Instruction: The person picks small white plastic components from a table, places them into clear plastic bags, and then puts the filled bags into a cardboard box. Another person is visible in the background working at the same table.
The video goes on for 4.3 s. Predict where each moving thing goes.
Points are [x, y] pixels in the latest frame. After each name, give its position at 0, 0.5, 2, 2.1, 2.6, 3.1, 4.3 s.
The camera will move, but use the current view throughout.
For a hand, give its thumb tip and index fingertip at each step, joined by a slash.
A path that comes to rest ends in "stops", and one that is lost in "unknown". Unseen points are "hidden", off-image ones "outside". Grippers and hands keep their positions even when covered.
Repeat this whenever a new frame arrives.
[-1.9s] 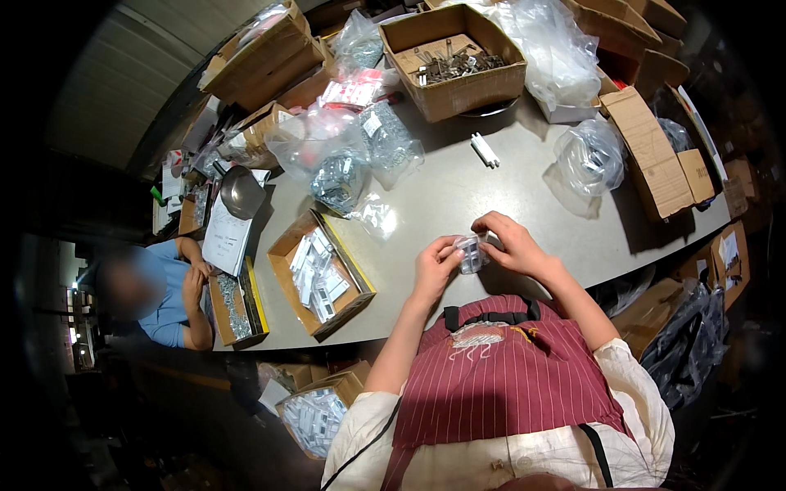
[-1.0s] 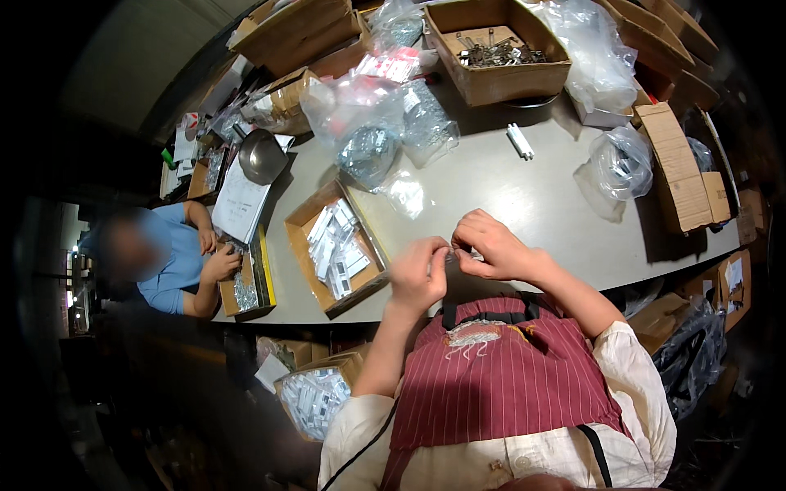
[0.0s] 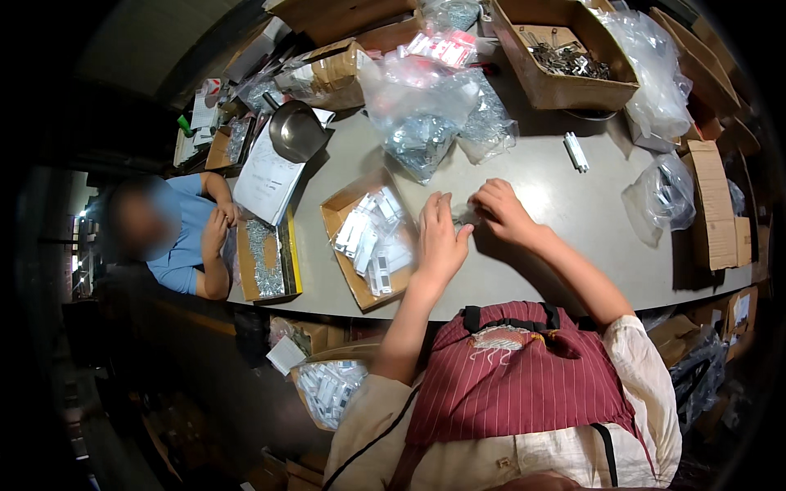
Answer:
small clear zip bag: [464, 214] [530, 232] [550, 241] [542, 241] [543, 254] [554, 268] [559, 272]
stack of white plastic components: [576, 152] [576, 152] [562, 235] [560, 244] [565, 266] [570, 276] [580, 282]
left hand: [463, 225]/[451, 202] [522, 239]/[510, 233] [545, 240]/[534, 235] [544, 243]/[533, 238] [545, 260]/[538, 254] [548, 271]/[546, 265] [555, 287]/[556, 271]
right hand: [482, 214]/[474, 202] [554, 246]/[533, 234] [552, 242]/[561, 227] [557, 245]/[561, 235] [558, 258]/[555, 255] [559, 265]/[558, 268] [570, 265]/[568, 271]

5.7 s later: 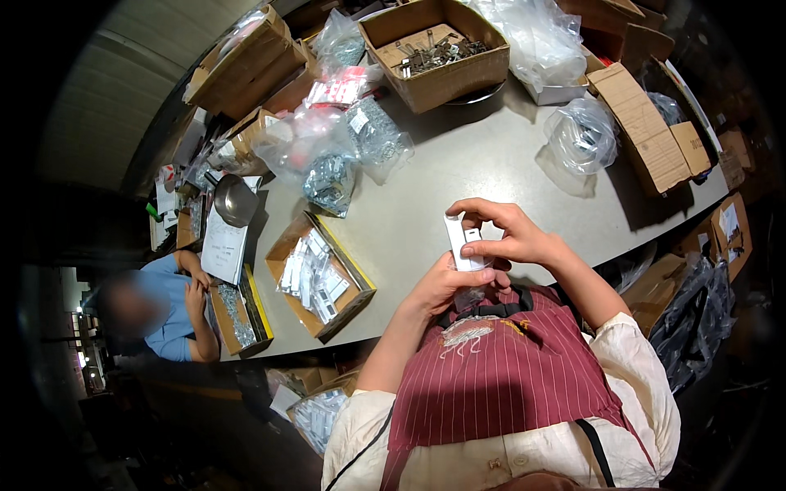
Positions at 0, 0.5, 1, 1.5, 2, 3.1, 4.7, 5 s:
small clear zip bag: [469, 293] [466, 291] [457, 291] [467, 241] [461, 244] hidden hidden hidden
stack of white plastic components: [464, 243] [466, 286] [457, 287] [467, 241] [463, 246] hidden hidden hidden
left hand: [492, 274]/[500, 257] [484, 269]/[493, 250] [471, 274]/[484, 245] [458, 244]/[462, 230] [446, 250]/[445, 246] [337, 263]/[313, 270] [312, 392]/[294, 390] [328, 404]/[314, 399]
right hand: [467, 252]/[451, 214] [470, 263]/[456, 251] [477, 275]/[461, 261] [478, 234]/[479, 226] [462, 252]/[461, 236] [424, 254]/[414, 243] [438, 220]/[429, 210] [441, 215]/[436, 204]

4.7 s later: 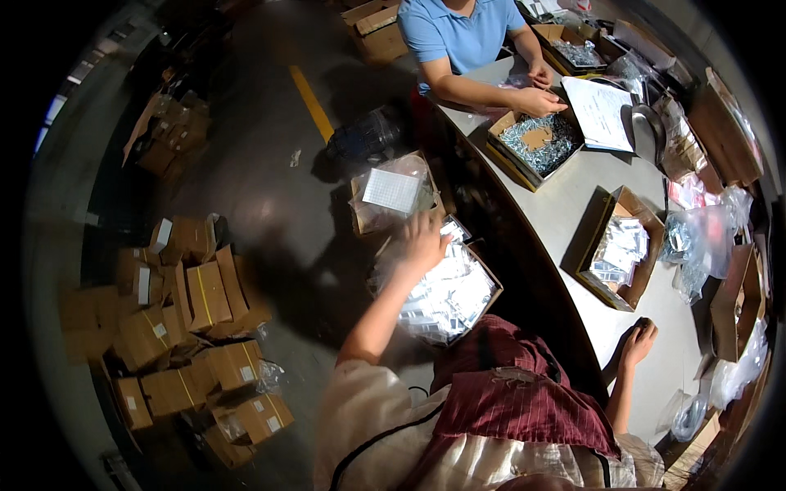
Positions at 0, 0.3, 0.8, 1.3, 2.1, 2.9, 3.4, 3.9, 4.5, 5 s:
large bunch of bagged white components: hidden hidden hidden hidden hidden [611, 254] [653, 226] [481, 306] [429, 313] [430, 310]
small bunch of bagged white components: hidden hidden hidden hidden hidden hidden hidden [462, 322] [407, 347] [398, 335]
left hand: [453, 237]/[443, 212] [441, 259]/[437, 237] [431, 249]/[446, 237] [417, 241]/[426, 225] [414, 224]/[404, 213] [383, 296]/[380, 287] [389, 328]/[383, 319] [473, 315]/[480, 297] [423, 341]/[412, 337] [410, 325]/[403, 320]
right hand: [640, 328]/[647, 319] [642, 329]/[649, 322] [639, 330]/[645, 324] [634, 328]/[641, 320] [640, 282]/[652, 259] [606, 284]/[598, 241] [644, 230]/[636, 211] [478, 322]/[454, 304] [430, 305]/[422, 297] [422, 297]/[417, 298]

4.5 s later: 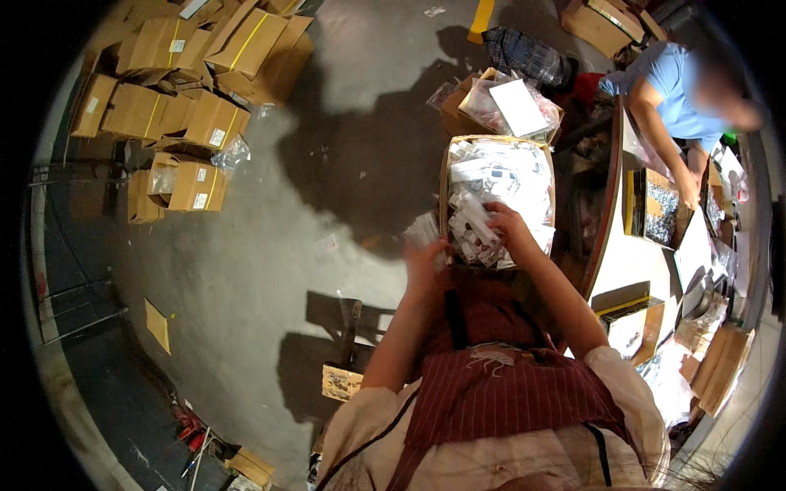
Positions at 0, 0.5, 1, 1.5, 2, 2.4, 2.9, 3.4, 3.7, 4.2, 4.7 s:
large bunch of bagged white components: [474, 225] [481, 224] [479, 218] [468, 208] [470, 230] [462, 235] hidden hidden hidden hidden hidden
small bunch of bagged white components: [424, 233] [430, 216] [425, 215] [428, 217] [425, 222] [423, 225] [422, 224] [425, 237] [415, 235] [430, 242] [412, 263]
left hand: [446, 242]/[434, 229] [452, 218]/[445, 208] [447, 220]/[425, 214] [449, 224]/[424, 215] [439, 231]/[422, 217] [440, 232]/[421, 217] [439, 231]/[417, 220] [442, 237]/[430, 231] [433, 238]/[417, 231] [447, 248]/[430, 237] [417, 262]/[419, 248]
right hand: [488, 220]/[477, 206] [492, 208]/[476, 203] [474, 213]/[486, 203] [457, 213]/[473, 191] [465, 197]/[476, 186] [445, 201]/[451, 188] [439, 195]/[444, 192] [450, 229]/[458, 215] [451, 241]/[460, 231] [450, 242]/[445, 214] [450, 251]/[445, 223]

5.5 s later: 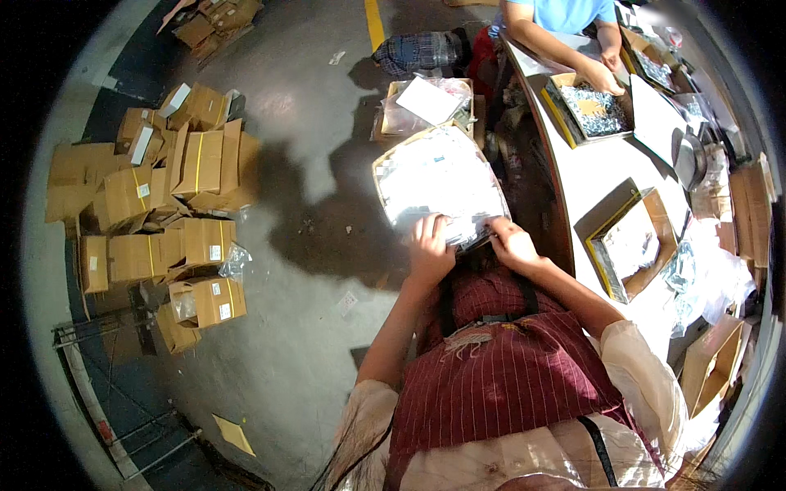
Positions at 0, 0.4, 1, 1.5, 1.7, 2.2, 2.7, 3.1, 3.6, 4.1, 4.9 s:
handful of bagged white components: hidden hidden hidden hidden hidden hidden hidden hidden [618, 249] [615, 238] [644, 237]
left hand: [451, 241]/[445, 222] [458, 250]/[452, 235] [463, 239]/[471, 230] [479, 236]/[475, 211] [486, 244]/[483, 216] [448, 217]/[437, 202] [448, 219]/[443, 199] [463, 246]/[467, 218] stops
right hand: [494, 238]/[483, 224] [494, 263]/[484, 249] [499, 261]/[486, 244] [503, 255]/[492, 248] [504, 260]/[494, 254] [494, 252]/[486, 243] [479, 244]/[464, 212] [484, 257]/[486, 247] [607, 277]/[624, 231] [608, 262]/[621, 226] [661, 233]/[653, 223]

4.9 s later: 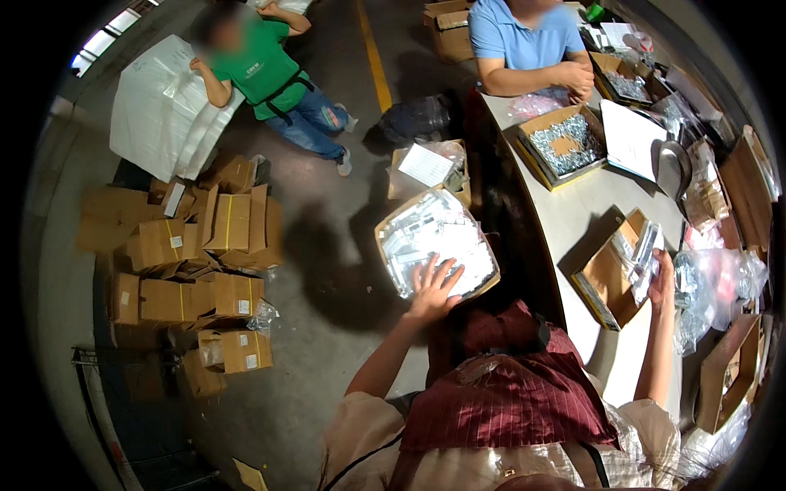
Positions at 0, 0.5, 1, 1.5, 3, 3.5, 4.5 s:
handful of bagged white components: [641, 259] [500, 266] [417, 224] [430, 220] stops
clear packet of white components: [633, 255] [633, 255] [633, 255] [633, 255] [633, 255] [626, 260] [593, 259]
left hand: [458, 298]/[462, 269] [470, 246]/[481, 239] [395, 222]/[390, 214] [412, 235]/[407, 219] [441, 231]/[432, 209] [432, 211]/[429, 199] [523, 272]/[521, 239]
right hand: [654, 250]/[647, 243] [493, 258]/[487, 243] [419, 213]/[417, 202] [437, 221]/[419, 209] [499, 231]/[494, 222] [613, 268]/[639, 247] [589, 285]/[594, 266]

